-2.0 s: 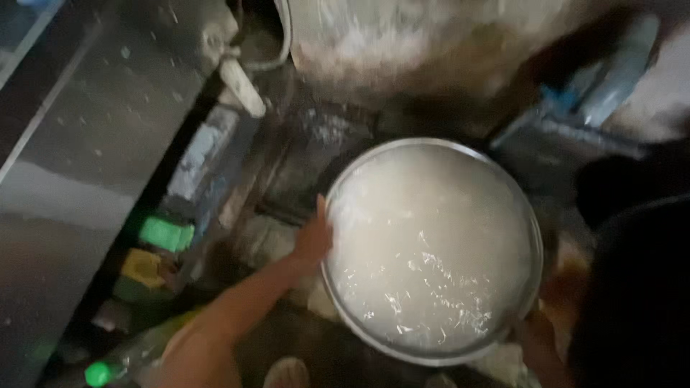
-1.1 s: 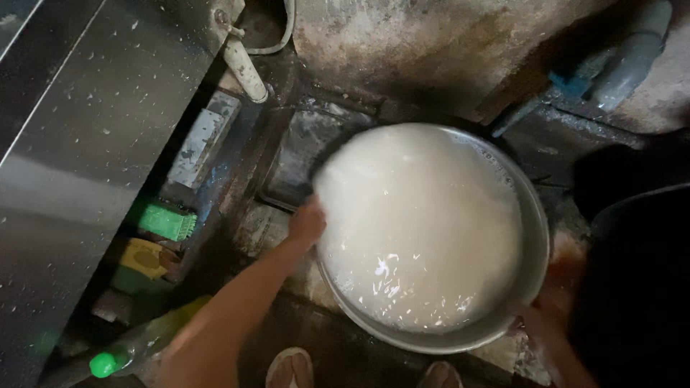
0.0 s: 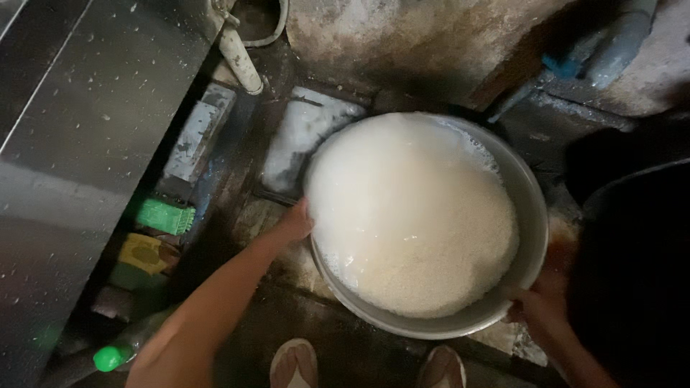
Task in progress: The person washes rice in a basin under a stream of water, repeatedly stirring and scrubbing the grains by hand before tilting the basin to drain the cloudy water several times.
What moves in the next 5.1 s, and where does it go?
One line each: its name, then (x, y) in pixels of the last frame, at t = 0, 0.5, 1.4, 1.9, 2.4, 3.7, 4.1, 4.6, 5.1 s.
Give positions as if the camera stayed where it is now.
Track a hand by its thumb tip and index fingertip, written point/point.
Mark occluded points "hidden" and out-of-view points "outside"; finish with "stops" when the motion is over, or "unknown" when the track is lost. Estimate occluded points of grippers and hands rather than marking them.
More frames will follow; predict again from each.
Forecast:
left hand: (311, 223)/(308, 204) (311, 221)/(305, 204) (307, 220)/(308, 217) (304, 221)/(306, 217) (299, 223)/(304, 215) (297, 221)/(301, 211) (301, 223)/(302, 205) (305, 224)/(300, 206) (321, 233)/(318, 222)

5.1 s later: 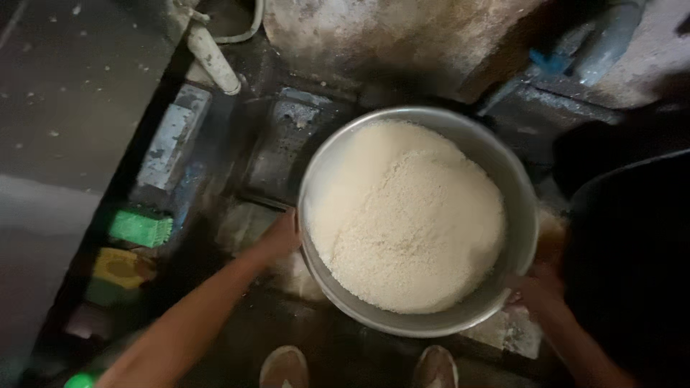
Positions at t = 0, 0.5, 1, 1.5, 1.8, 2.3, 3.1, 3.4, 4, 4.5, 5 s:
left hand: (307, 235)/(303, 224) (315, 244)/(308, 229) (319, 241)/(314, 228) (319, 239)/(311, 223) (323, 238)/(313, 220) (331, 251)/(311, 230) (328, 243)/(315, 227) (323, 242)/(317, 239) (336, 240)/(317, 222) (335, 234)/(319, 215) (344, 231)/(327, 215)
right hand: (503, 282)/(505, 279) (519, 248)/(526, 231) (449, 202)/(450, 203) (441, 203)/(443, 204) (450, 202)/(449, 204) (445, 260)/(439, 271) (511, 309)/(453, 311) (432, 256)/(431, 244) (533, 60)/(515, 75) (523, 64)/(534, 73) (479, 170)/(479, 176)

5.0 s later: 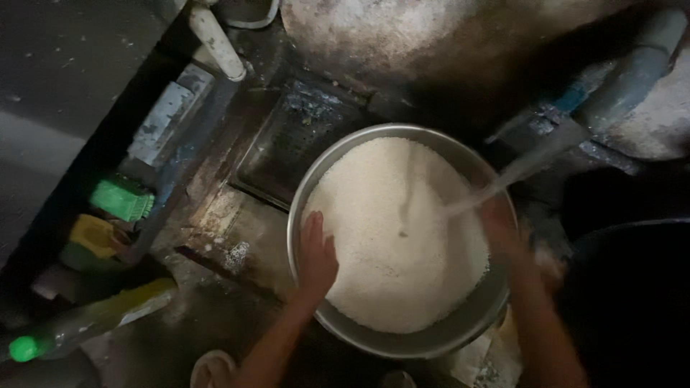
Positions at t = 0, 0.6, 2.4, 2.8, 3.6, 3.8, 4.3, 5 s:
left hand: (325, 237)/(312, 218) (340, 239)/(336, 256) (351, 232)/(335, 217) (340, 237)/(342, 250) (358, 275)/(364, 284) (347, 277)/(347, 284) (338, 259)/(357, 260) (392, 227)/(378, 211)
right hand: (475, 198)/(475, 204) (447, 249)/(432, 251) (446, 222)/(461, 219) (432, 228)/(433, 233) (358, 189)/(356, 178) (347, 178)/(359, 174) (357, 228)/(368, 227) (364, 306)/(367, 286)

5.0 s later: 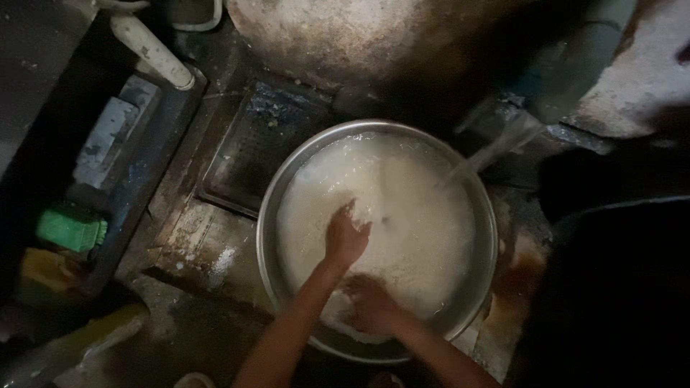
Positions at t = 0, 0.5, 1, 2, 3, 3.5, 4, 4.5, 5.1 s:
left hand: (368, 227)/(353, 211) (328, 224)/(328, 216) (299, 287)/(315, 277) (326, 265)/(304, 270) (385, 209)/(373, 181) (342, 232)/(331, 230) (326, 244)/(314, 263) (367, 256)/(365, 264) (326, 248)/(305, 243)
right hand: (344, 312)/(347, 290) (362, 256)/(366, 256) (407, 232)/(410, 246) (435, 243)/(427, 268) (329, 278)/(329, 260) (374, 252)/(377, 248) (412, 243)/(412, 251) (379, 267)/(387, 261) (439, 237)/(434, 245)

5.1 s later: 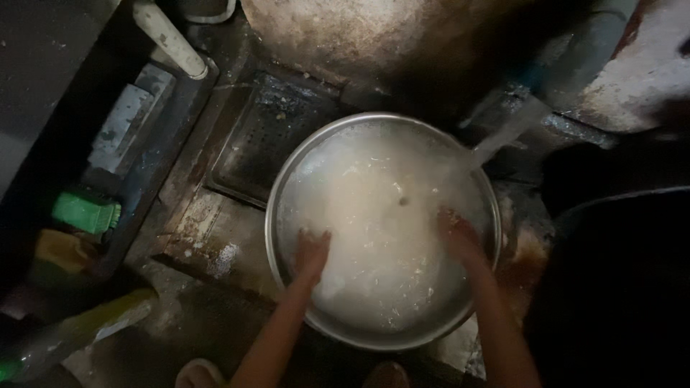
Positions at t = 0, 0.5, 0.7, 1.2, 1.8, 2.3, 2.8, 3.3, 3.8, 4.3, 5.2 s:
left hand: (331, 237)/(310, 233) (336, 254)/(341, 268) (358, 245)/(360, 260) (377, 204)/(369, 206) (378, 199)/(353, 216) (344, 233)/(340, 238) (369, 249)/(381, 252) (367, 215)/(363, 217) (364, 255)/(358, 252) (349, 265)/(346, 256) (426, 200)/(423, 212)
right hand: (442, 228)/(437, 236) (418, 254)/(418, 258) (415, 263)/(411, 260) (393, 245)/(397, 241) (446, 163)/(431, 174) (441, 228)/(430, 235) (386, 252)/(395, 250) (384, 225)/(401, 240) (399, 271)/(405, 272) (414, 262)/(413, 250) (439, 177)/(450, 148)

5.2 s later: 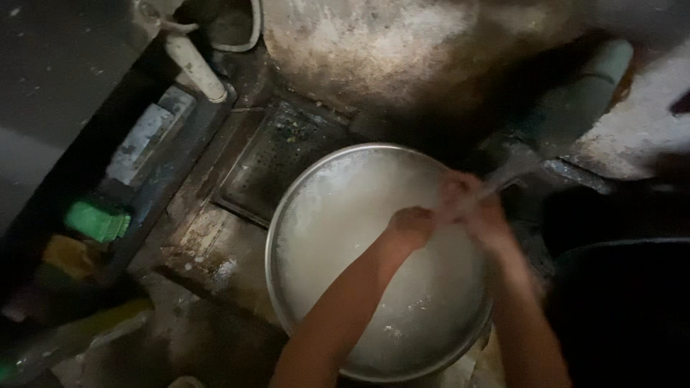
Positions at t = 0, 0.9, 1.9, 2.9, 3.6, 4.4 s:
left hand: (426, 230)/(423, 242) (360, 242)/(367, 232) (278, 250)/(275, 251) (266, 249)/(267, 230) (266, 262)/(263, 234) (262, 255)/(263, 244)
right hand: (440, 209)/(452, 182) (557, 122)/(503, 111) (473, 322)/(481, 309) (464, 336)/(468, 326) (461, 336)/(468, 325) (455, 339)/(466, 327)

